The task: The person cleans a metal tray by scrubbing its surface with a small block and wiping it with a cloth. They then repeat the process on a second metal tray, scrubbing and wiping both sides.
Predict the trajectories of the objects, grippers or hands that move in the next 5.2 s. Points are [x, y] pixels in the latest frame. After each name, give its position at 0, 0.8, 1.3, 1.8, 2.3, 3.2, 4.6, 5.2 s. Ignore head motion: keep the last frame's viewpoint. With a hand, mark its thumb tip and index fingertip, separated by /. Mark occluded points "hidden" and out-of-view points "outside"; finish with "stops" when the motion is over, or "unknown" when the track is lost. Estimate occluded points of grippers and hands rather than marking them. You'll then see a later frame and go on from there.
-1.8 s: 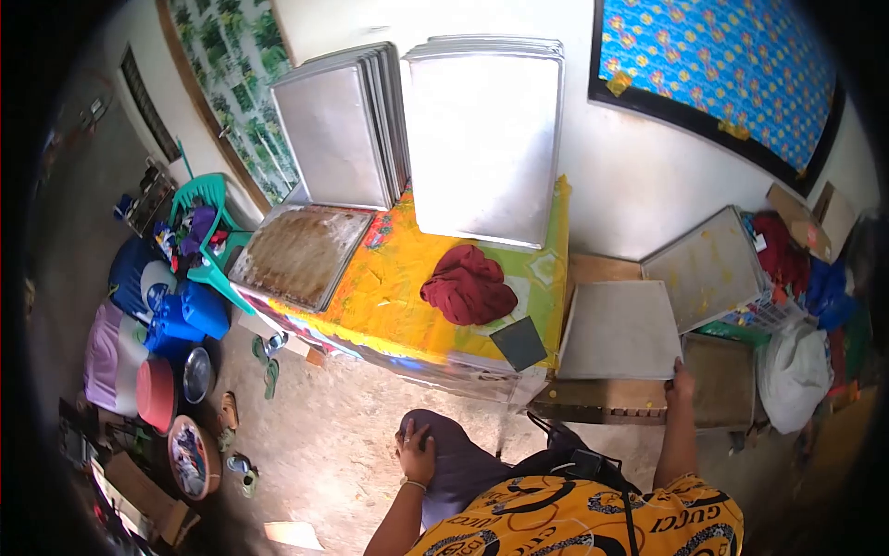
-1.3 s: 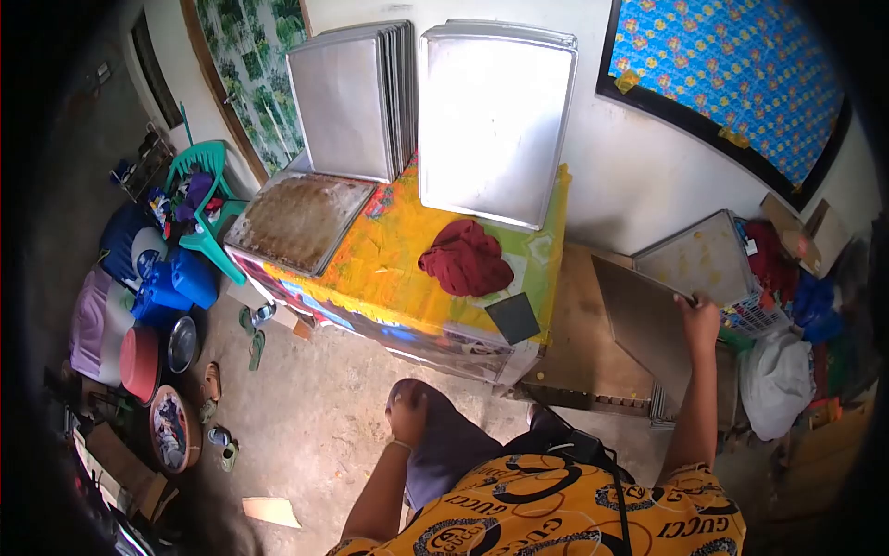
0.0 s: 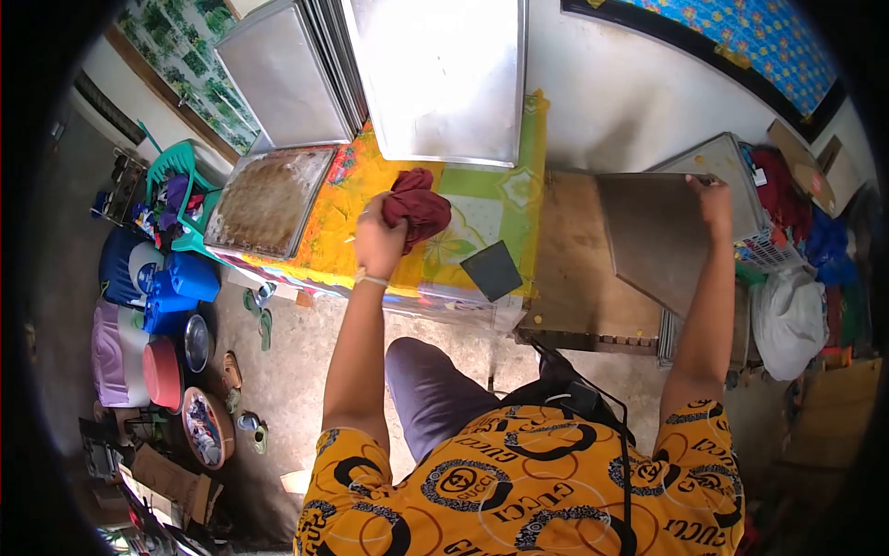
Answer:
gray metal baking tray: [658, 239] [655, 248] [647, 243] [663, 294] [549, 228] [446, 244] stops
dark red cloth: [415, 208] [275, 189] [309, 230] stops
dark square scrubbing pad: [492, 270] [492, 270] [498, 269] [495, 283] [340, 342] [399, 340] [420, 236] [431, 245]
left hand: [403, 219]/[391, 192] [265, 194]/[232, 180] [517, 313]/[504, 244] [495, 316]/[493, 255] [365, 360]/[314, 334] [417, 369]/[377, 327] [427, 265]/[404, 215] [439, 274]/[419, 225]
right hand: [689, 174]/[697, 178] [688, 177]/[696, 181] [679, 172]/[691, 176] [763, 248]/[757, 256] [727, 181]/[699, 186] [622, 368]/[634, 342] unknown

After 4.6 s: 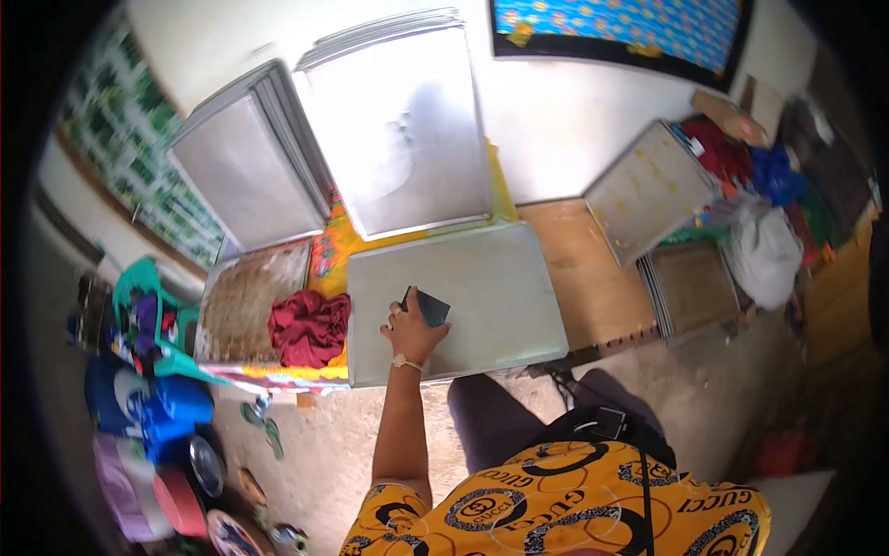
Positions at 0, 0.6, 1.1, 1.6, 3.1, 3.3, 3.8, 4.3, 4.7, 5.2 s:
dark square scrubbing pad: [426, 306] [439, 313] [437, 312] [567, 370] [544, 369] [545, 367] [540, 364] [535, 346] [536, 361] [545, 362]
left hand: [448, 329]/[411, 289] [458, 335]/[424, 295] [456, 334]/[425, 289] [578, 400]/[562, 346] [486, 365]/[478, 351] stops

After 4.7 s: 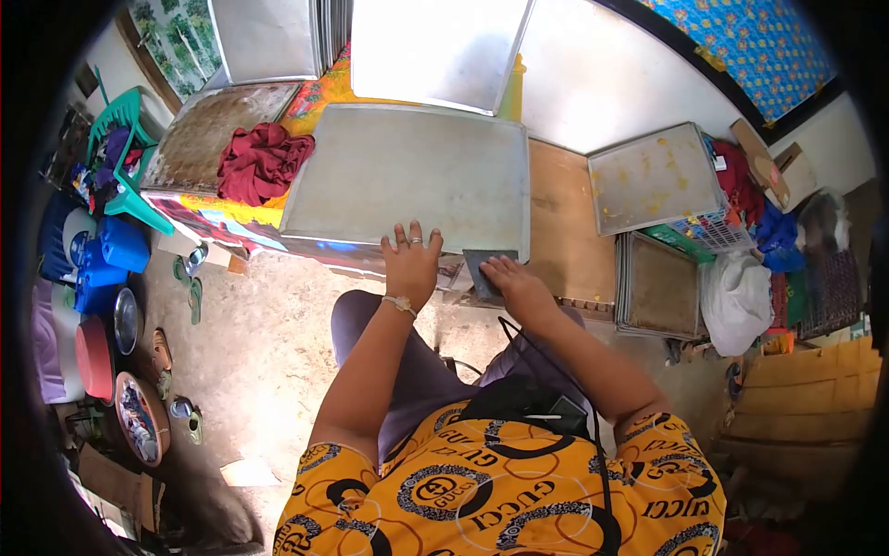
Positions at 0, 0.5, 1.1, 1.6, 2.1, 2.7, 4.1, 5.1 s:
gray metal baking tray: [414, 178] [414, 178] [414, 178] [414, 178] [414, 178] [414, 178] [408, 179] [410, 208]
dark square scrubbing pad: [489, 271] [497, 275] [496, 239] [496, 150] [491, 164] [498, 177] [500, 202] [464, 236]
left hand: [428, 254]/[431, 229] [428, 253]/[432, 228] [431, 256]/[434, 230] [430, 258]/[434, 231] [433, 258]/[435, 231] [434, 256]/[436, 230] [435, 254]/[436, 229] [423, 296]/[430, 276]
right hand: [506, 288]/[485, 263] [517, 290]/[494, 268] [516, 256]/[494, 232] [507, 161]/[490, 145] [503, 173]/[489, 158] [507, 188]/[492, 173] [513, 215]/[493, 197] [471, 251]/[462, 231]

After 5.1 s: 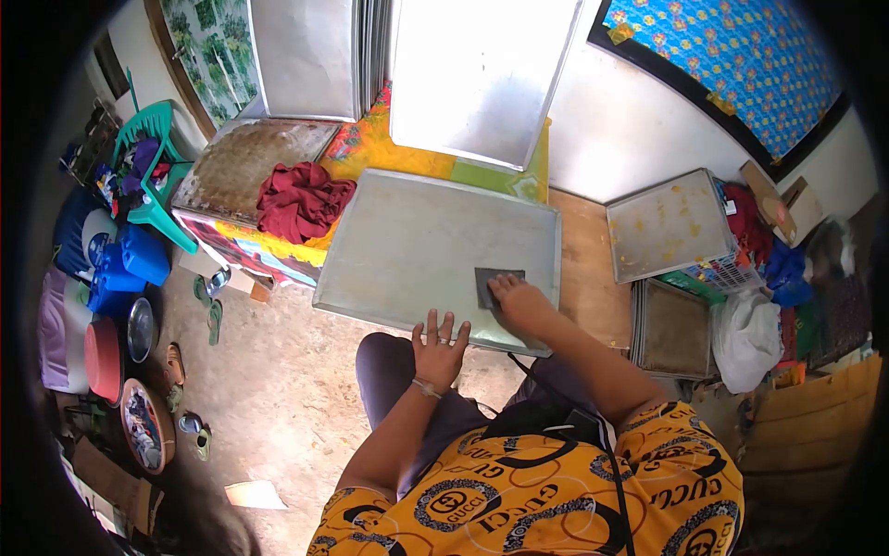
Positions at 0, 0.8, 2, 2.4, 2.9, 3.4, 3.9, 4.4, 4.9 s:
dark square scrubbing pad: [497, 288] [523, 341] [502, 327] [496, 298] [501, 245] [490, 250] [493, 242] [502, 239] [472, 258]
left hand: [458, 342]/[466, 324] [460, 341]/[467, 323] [447, 329]/[447, 311] [455, 333]/[452, 313] stops
right hand: [503, 302]/[495, 283] [532, 359]/[521, 337] [514, 340]/[496, 320] [503, 305]/[490, 289] [507, 249]/[499, 235] [501, 264]/[493, 247] [499, 253]/[494, 245] [504, 249]/[506, 247] [477, 267]/[479, 266]

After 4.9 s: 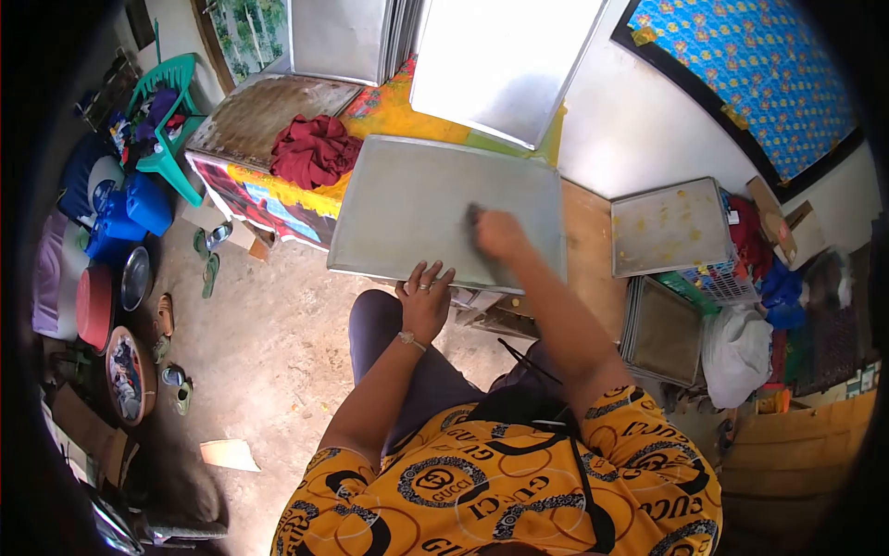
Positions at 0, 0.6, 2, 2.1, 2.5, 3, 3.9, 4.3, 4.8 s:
dark square scrubbing pad: [476, 221] [479, 213] [514, 193] [517, 211] [428, 235] [439, 254] [439, 231] [433, 267] [449, 249]
left hand: [448, 293]/[451, 272] [448, 293]/[453, 271] [441, 297]/[451, 270] [444, 295]/[453, 270] [446, 297]/[451, 274] [447, 293]/[450, 271] [439, 301]/[448, 274] [415, 285]/[375, 260] [422, 284]/[387, 257]
right hand: [480, 230]/[482, 230] [483, 220]/[485, 221] [510, 198]/[514, 201] [514, 217]/[517, 220] [433, 251]/[436, 239] [447, 267]/[450, 261] [444, 246]/[448, 237] [436, 274]/[433, 257] [455, 264]/[452, 250]

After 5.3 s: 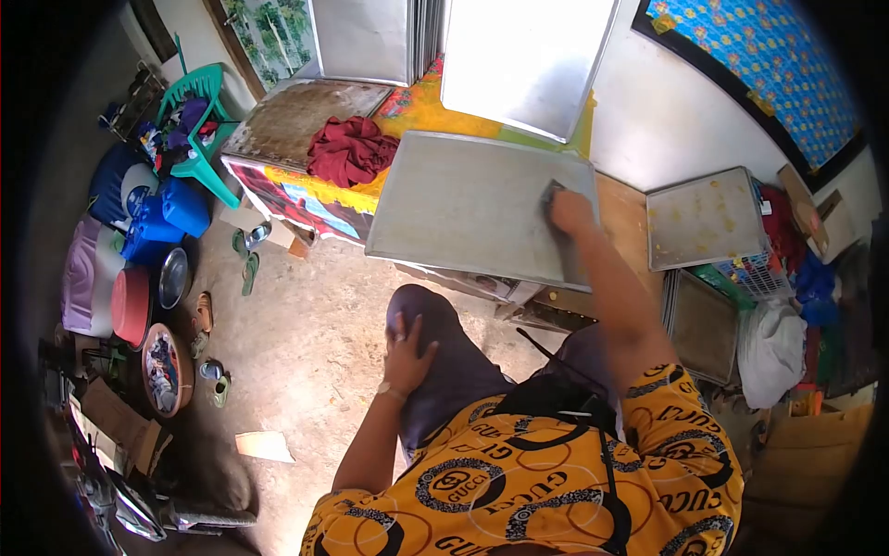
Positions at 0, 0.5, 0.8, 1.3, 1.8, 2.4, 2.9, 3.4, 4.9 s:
gray metal baking tray: [485, 206] [485, 206] [513, 212] [517, 225] [519, 219] [522, 218] [523, 217] [526, 222] [528, 212]
dark square scrubbing pad: [553, 196] [537, 264] [561, 245] [540, 195] [491, 221] [499, 197] [454, 284] [522, 247] [458, 273]
left hand: [437, 350]/[412, 314] [353, 255]/[351, 255] [400, 256]/[415, 267] [425, 291]/[453, 297] [420, 287]/[451, 299] [426, 292]/[451, 302] [431, 285]/[456, 287] [431, 283]/[461, 292] [412, 277]/[459, 268]
right hand: [555, 205]/[557, 205] [545, 276]/[534, 255] [570, 258]/[564, 242] [541, 202]/[543, 201] [494, 230]/[494, 222] [499, 202]/[502, 205] [461, 290]/[453, 274] [522, 258]/[525, 251] [457, 282]/[459, 266]

